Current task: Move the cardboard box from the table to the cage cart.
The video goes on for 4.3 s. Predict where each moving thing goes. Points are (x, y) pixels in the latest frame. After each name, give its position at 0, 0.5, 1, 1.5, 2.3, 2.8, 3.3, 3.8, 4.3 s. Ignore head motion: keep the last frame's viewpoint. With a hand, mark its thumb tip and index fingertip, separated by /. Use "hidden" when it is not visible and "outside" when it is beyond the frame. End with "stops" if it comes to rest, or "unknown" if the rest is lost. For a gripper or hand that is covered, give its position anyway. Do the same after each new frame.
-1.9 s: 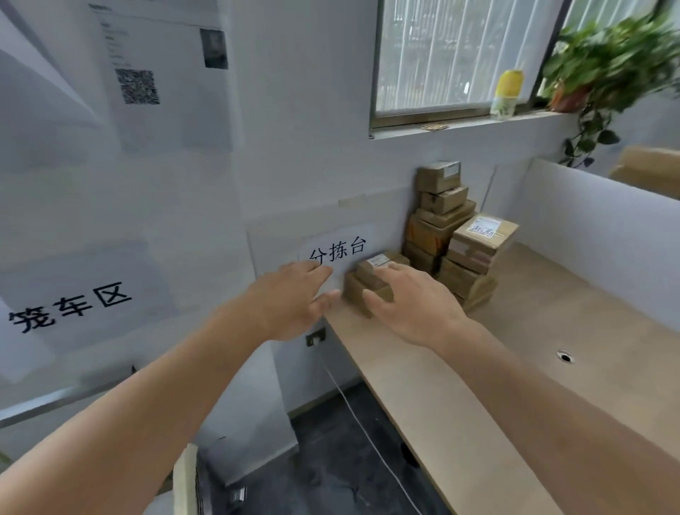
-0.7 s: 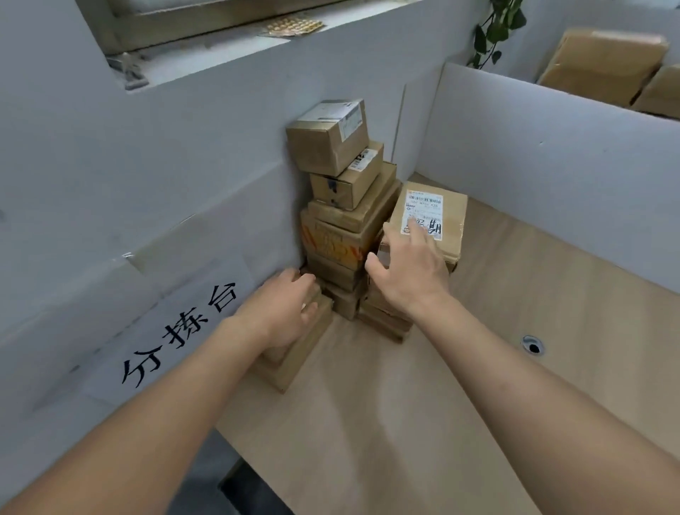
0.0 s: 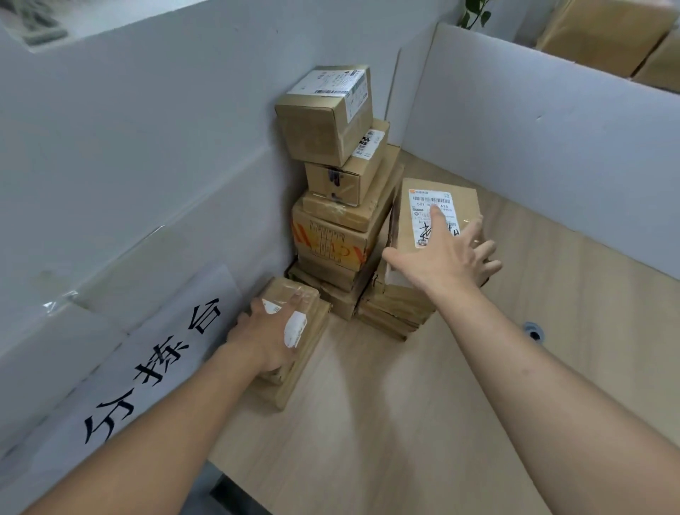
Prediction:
small taped cardboard box: (283, 319) (291, 317) (309, 336) (299, 507) outside hidden hidden hidden hidden
cardboard box with bold handwriting on its label: (435, 230) (437, 249) (460, 298) (456, 447) outside hidden hidden hidden hidden
left hand: (302, 351)/(297, 292) (316, 346)/(305, 288) (349, 371)/(326, 308) outside/(313, 481) unknown
right hand: (384, 252)/(435, 210) (390, 264)/(444, 221) (421, 335)/(473, 270) outside/(458, 419) unknown

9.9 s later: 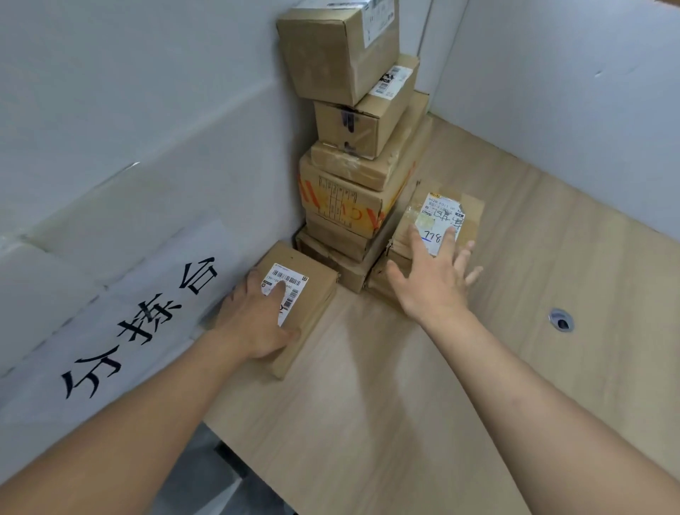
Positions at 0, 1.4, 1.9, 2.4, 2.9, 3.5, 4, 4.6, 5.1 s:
flat cardboard box with barcode label: (285, 303) (264, 380) outside outside hidden hidden hidden hidden hidden
worn cardboard box with torn label: (437, 229) (418, 328) (357, 437) outside outside hidden hidden hidden hidden
left hand: (301, 330)/(282, 284) (305, 438)/(256, 341) outside outside unknown
right hand: (390, 260)/(415, 228) (369, 379)/(412, 308) outside/(344, 412) outside outside unknown

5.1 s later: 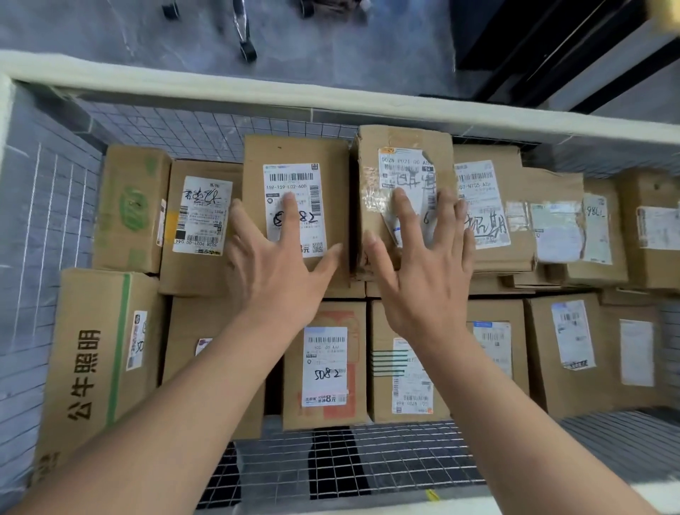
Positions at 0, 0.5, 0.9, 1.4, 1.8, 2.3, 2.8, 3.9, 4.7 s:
flat cardboard box with barcode label: (295, 210) (296, 211) (294, 213) (274, 319) (274, 319) (274, 319) hidden hidden hidden
worn cardboard box with torn label: (406, 196) (405, 201) (403, 205) (409, 226) (409, 226) (409, 226) hidden hidden hidden
left hand: (339, 244)/(286, 190) (320, 245)/(306, 195) (319, 246)/(308, 195) (319, 288)/(330, 213) unknown
right hand: (371, 233)/(405, 188) (381, 232)/(404, 189) (380, 230)/(400, 189) (401, 283)/(427, 217) unknown

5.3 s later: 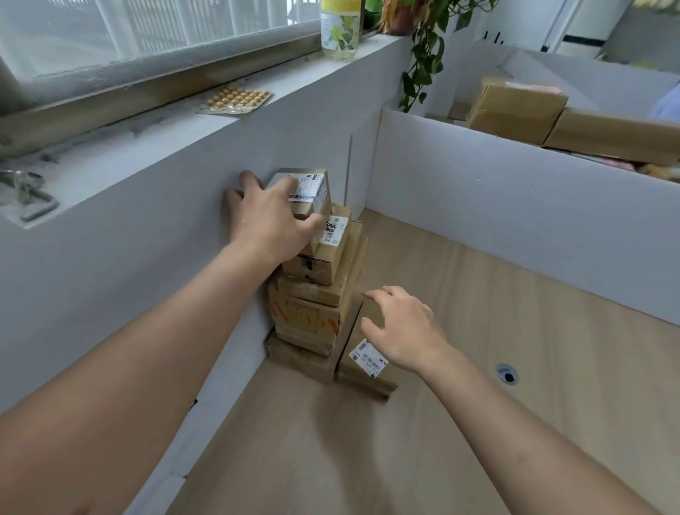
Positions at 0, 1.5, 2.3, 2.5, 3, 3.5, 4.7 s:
small cardboard box with wraparound label: (299, 202) (300, 389) (301, 393) (300, 396) (278, 458) outside hidden
plain cardboard box with scribbled edge label: (369, 350) (369, 350) (387, 371) (388, 383) (365, 442) outside hidden
left hand: (321, 211)/(296, 186) (323, 415)/(297, 369) (322, 420)/(298, 377) (320, 426)/(299, 381) (311, 495)/(272, 438) outside unknown
right hand: (364, 317)/(369, 294) (367, 400)/(371, 378) (367, 400)/(394, 357) (371, 415)/(394, 368) (348, 504)/(370, 427) outside unknown

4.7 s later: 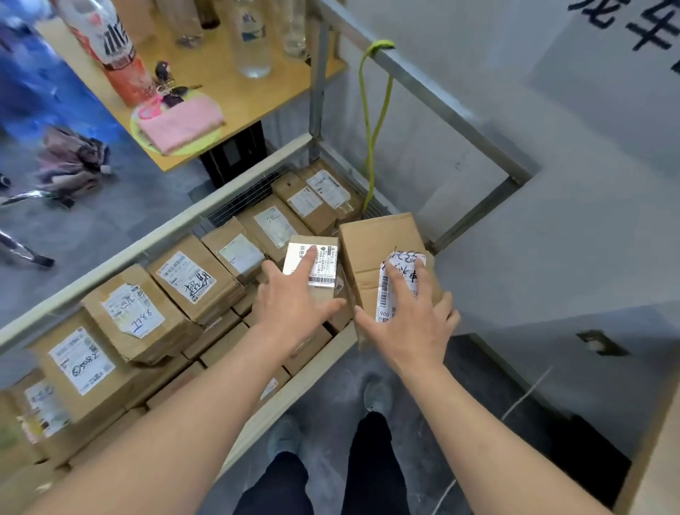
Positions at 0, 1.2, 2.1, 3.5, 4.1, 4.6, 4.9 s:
small cardboard box with wraparound label: (311, 267) (327, 261) (342, 259) (352, 276) stops
plain cardboard box with scribbled edge label: (387, 269) (363, 243) (372, 239) (390, 253) stops
left hand: (346, 298)/(309, 245) (352, 266)/(322, 252) (345, 278)/(337, 256) (392, 243)/(399, 189) outside unknown
right hand: (353, 307)/(393, 264) (360, 276)/(359, 233) (362, 252)/(360, 232) (418, 248)/(430, 202) outside unknown

